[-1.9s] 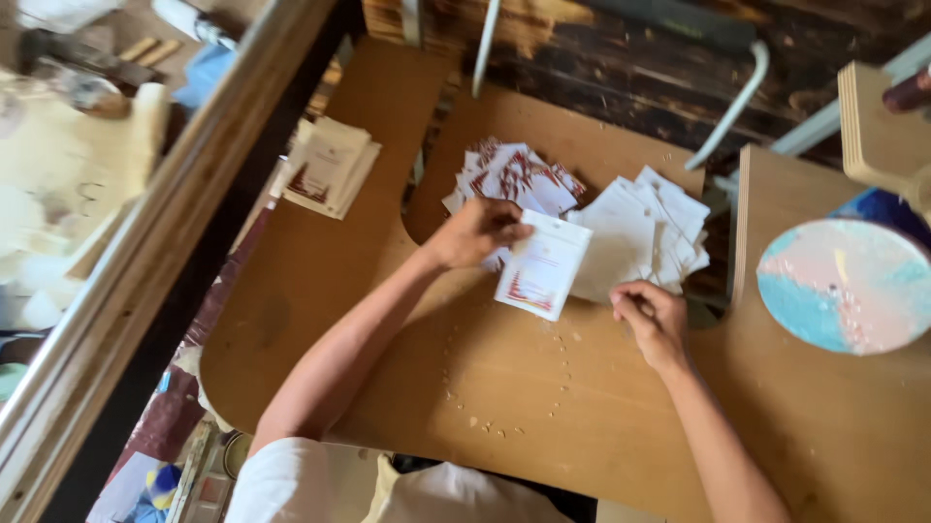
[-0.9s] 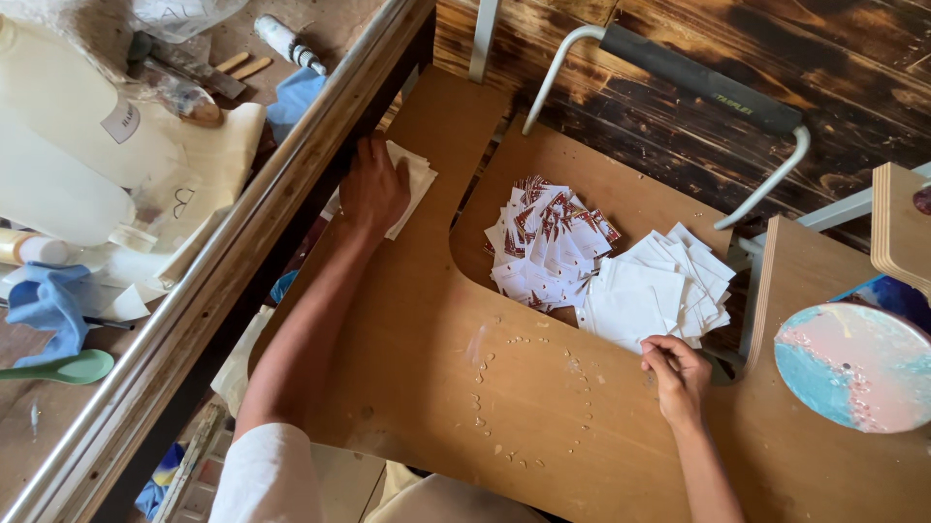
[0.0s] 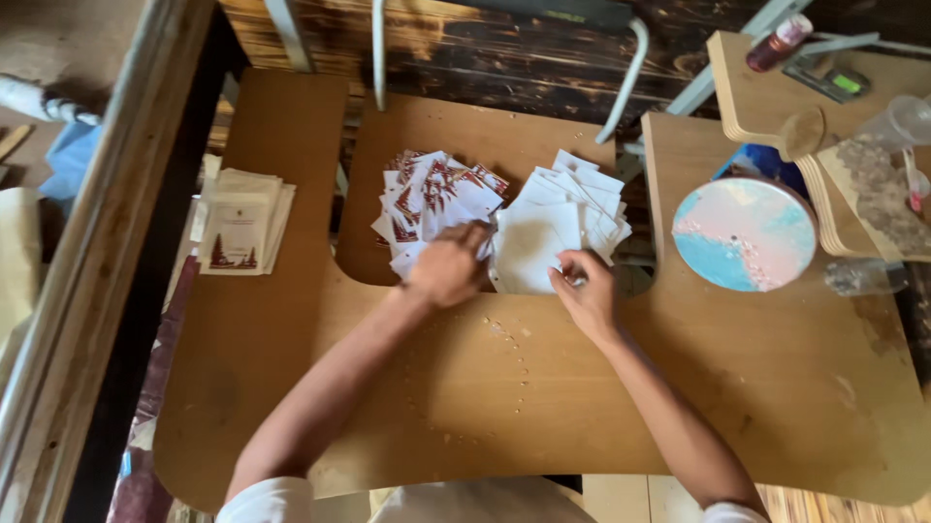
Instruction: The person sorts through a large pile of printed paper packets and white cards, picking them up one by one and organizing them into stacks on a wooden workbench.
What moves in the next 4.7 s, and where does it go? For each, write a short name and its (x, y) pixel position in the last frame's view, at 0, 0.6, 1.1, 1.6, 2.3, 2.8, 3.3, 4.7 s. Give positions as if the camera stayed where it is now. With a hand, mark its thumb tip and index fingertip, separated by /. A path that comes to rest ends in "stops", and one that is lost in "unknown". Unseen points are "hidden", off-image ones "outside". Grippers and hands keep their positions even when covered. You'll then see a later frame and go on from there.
white zip pouch with clear front: (535, 244) (543, 241) (548, 238) (555, 228) (504, 237) (532, 240) (529, 241) (514, 262)
left hand: (475, 275)/(476, 230) (511, 260)/(513, 244) (514, 258)/(517, 237) (537, 268)/(547, 254) (536, 273)/(525, 276) (537, 277)/(518, 278) (525, 272)/(517, 280) (548, 300)/(534, 253)
right hand: (552, 270)/(559, 257) (546, 256)/(569, 225) (568, 243)/(591, 213) (590, 226)/(601, 213) (537, 268)/(529, 273) (541, 265)/(540, 274) (539, 266)/(541, 279) (490, 203)/(501, 175)

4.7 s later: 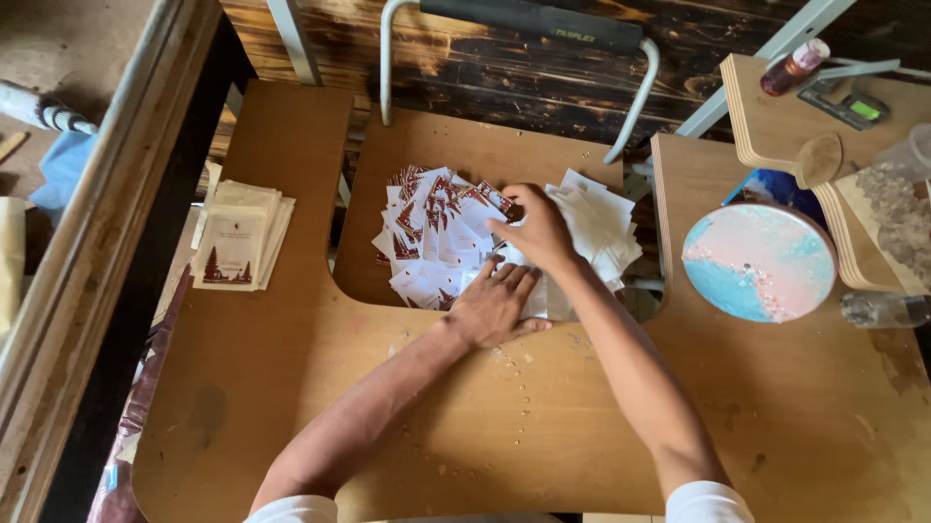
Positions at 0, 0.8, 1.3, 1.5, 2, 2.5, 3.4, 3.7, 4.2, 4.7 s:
white zip pouch with clear front: (518, 285) (515, 289) (499, 283) (494, 283) (478, 294) (475, 300) (475, 303) (475, 302) (479, 308) (491, 313)
white card with red tree print: (502, 208) (532, 204) (576, 278) (561, 292) (549, 304) (548, 307) (532, 317) (528, 319) (526, 319) (538, 324)
left hand: (552, 326)/(539, 276) (553, 334)/(545, 267) (551, 315)/(534, 250) (545, 322)/(530, 252) (529, 337)/(515, 263) (524, 343)/(513, 266) (525, 352)/(519, 281) (523, 354)/(518, 283) (530, 356)/(523, 288) (543, 366)/(539, 299)
right hand: (495, 222)/(507, 194) (515, 235)/(541, 181) (565, 299)/(596, 253) (556, 312)/(576, 270) (547, 326)/(558, 285) (544, 331)/(560, 290) (532, 342)/(543, 297) (532, 340)/(537, 294) (526, 344)/(540, 292) (539, 326)/(545, 338)

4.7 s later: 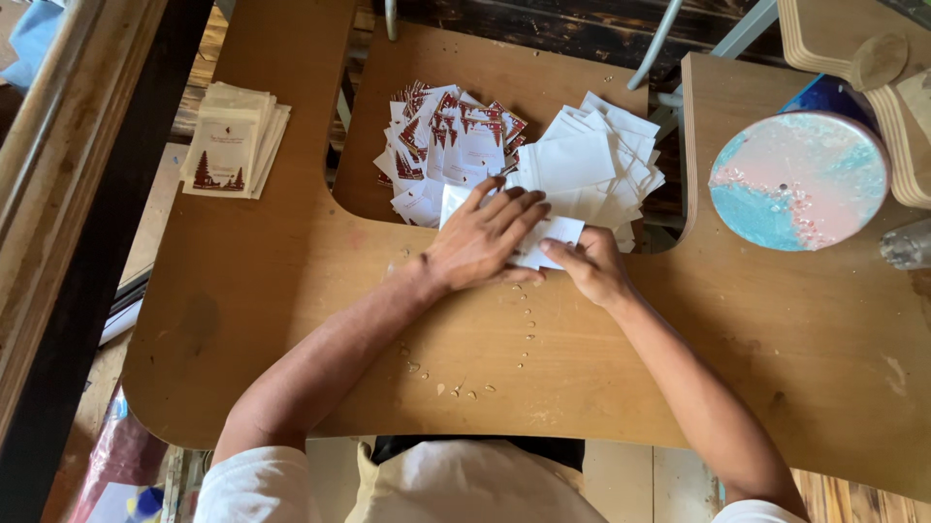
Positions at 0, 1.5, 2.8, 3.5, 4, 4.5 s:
white zip pouch with clear front: (495, 224) (524, 225) (531, 230) (527, 221) (528, 231) (535, 222)
white card with red tree print: (545, 241) (550, 233) (537, 230) (529, 221) (525, 230) (528, 220)
left hand: (549, 277)/(547, 202) (506, 225)/(498, 227) (514, 233)/(507, 237) (521, 218)/(515, 221) (527, 227)/(523, 224) (524, 215)/(518, 225)
right hand: (546, 242)/(553, 257) (537, 240)/(552, 245) (535, 241)/(553, 240) (552, 235)/(557, 244) (534, 242)/(552, 246) (553, 224)/(552, 241)

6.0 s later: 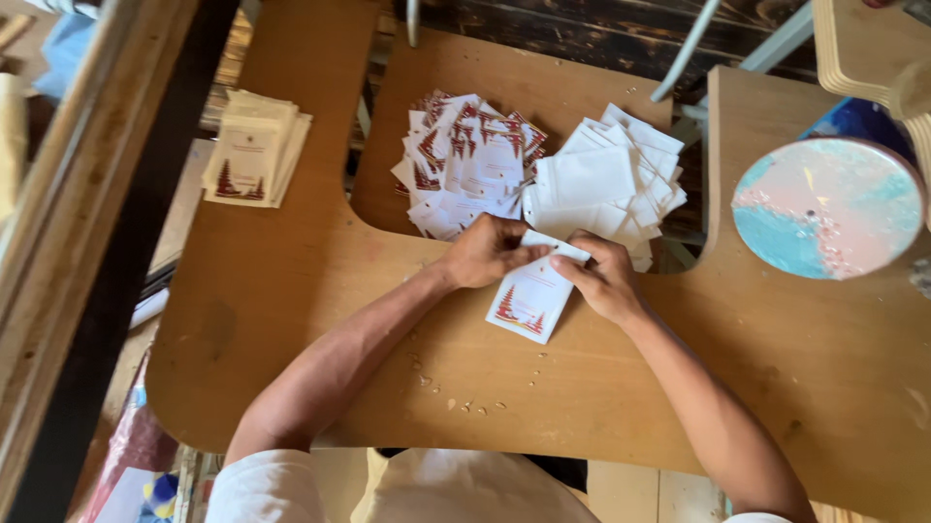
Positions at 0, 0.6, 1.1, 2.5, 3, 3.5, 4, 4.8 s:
white zip pouch with clear front: (537, 286) (292, 157) (240, 130) (252, 158) stops
white card with red tree print: (531, 298) (291, 170) (240, 144) (250, 165) stops
white zip pouch with clear front: (586, 180) (586, 180) (586, 180) (586, 180) (586, 180) (586, 180) (586, 180) (612, 178)
left hand: (547, 255)/(529, 261) (289, 133)/(277, 129) (199, 113)/(214, 96) (470, 184)/(468, 140) (488, 212)/(494, 188) (487, 214)/(484, 176) (486, 198)/(488, 187) (500, 195)/(502, 194)
right hand: (551, 260)/(568, 272) (562, 261)/(559, 264) (560, 262)/(554, 268) (555, 260)/(552, 260) (552, 261)/(547, 260) (551, 260)/(546, 259) (575, 235)/(571, 229) (639, 177)/(648, 163)

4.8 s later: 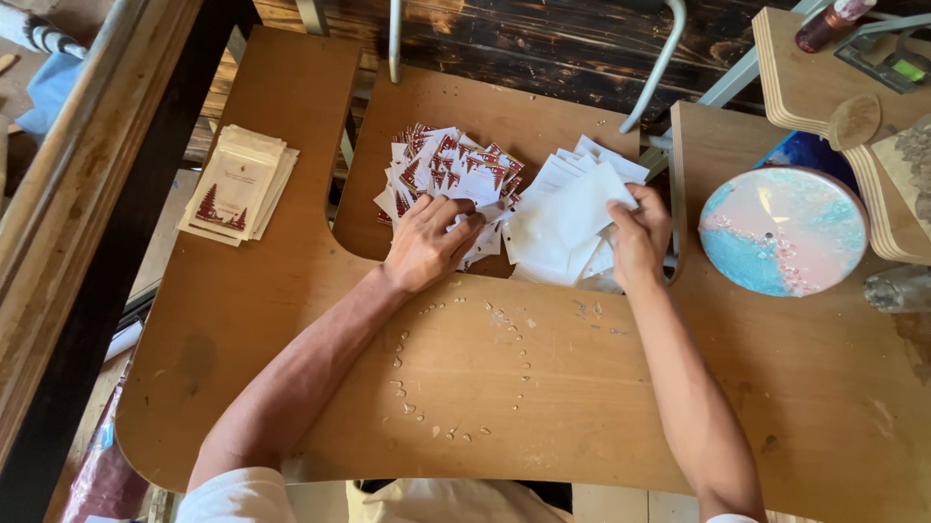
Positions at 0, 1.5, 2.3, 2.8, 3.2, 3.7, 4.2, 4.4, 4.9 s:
white zip pouch with clear front: (585, 205) (533, 281) (499, 259) (486, 261) (476, 240) (473, 238) (475, 238) (474, 238) (474, 245)
white card with red tree print: hidden (586, 206) (541, 229) (540, 234) (553, 239) (559, 239) (542, 248) stops
left hand: (477, 223)/(479, 223) (521, 301)/(513, 300) (518, 286)/(501, 266) (515, 292)/(507, 219) (515, 284)/(501, 206) (513, 272)/(500, 205) (513, 279)/(501, 207) (513, 279)/(502, 206) (513, 284)/(510, 220)
right hand: (609, 205)/(617, 191) (580, 214)/(573, 221) (539, 242)/(539, 253) (535, 243)/(541, 256) (555, 240)/(560, 245) (567, 239)/(572, 230) (549, 254)/(548, 224) (552, 253)/(550, 220) (548, 258)/(536, 233)

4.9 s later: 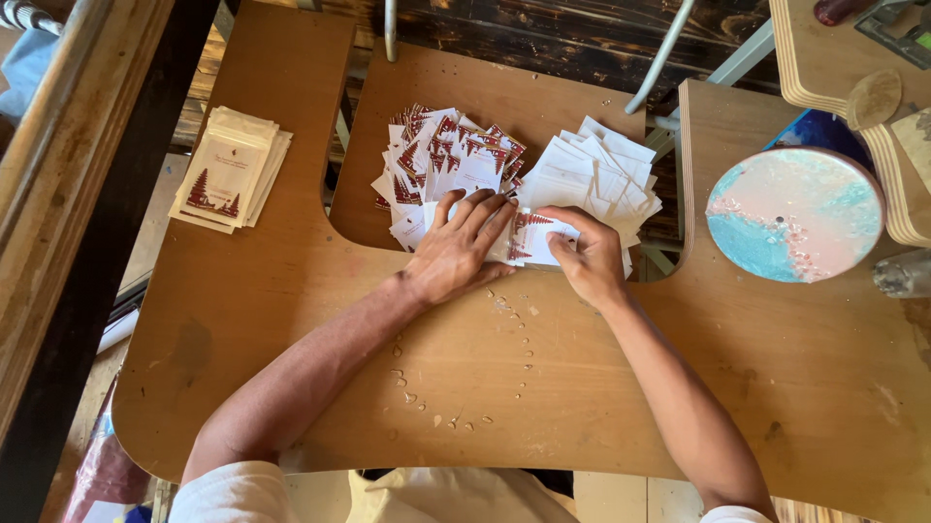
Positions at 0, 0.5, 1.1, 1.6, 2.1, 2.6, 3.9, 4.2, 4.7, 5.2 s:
white zip pouch with clear front: (476, 230) (476, 230) (488, 227) (495, 223) (496, 230) (502, 240) (510, 247) (507, 243) (516, 253) (513, 233)
white card with red tree print: (544, 238) (541, 241) (543, 237) (548, 233) (541, 240) (537, 253) (520, 248) (512, 244) (513, 251) (507, 233)
left hand: (516, 269)/(513, 203) (514, 267)/(513, 204) (522, 273)/(510, 194) (487, 224)/(475, 214) (493, 230)/(482, 207) (498, 238)/(490, 214) (499, 249)/(489, 246) (499, 234)/(483, 241) (508, 251)/(500, 260) (497, 238)/(499, 246)
right hand: (552, 242)/(541, 216) (552, 244)/(557, 208) (537, 233)/(537, 223) (544, 229)/(545, 222) (530, 240)/(538, 239) (521, 252)/(542, 261) (525, 256)/(539, 257) (531, 249)/(540, 255) (518, 260)/(535, 254) (538, 238)/(541, 244)

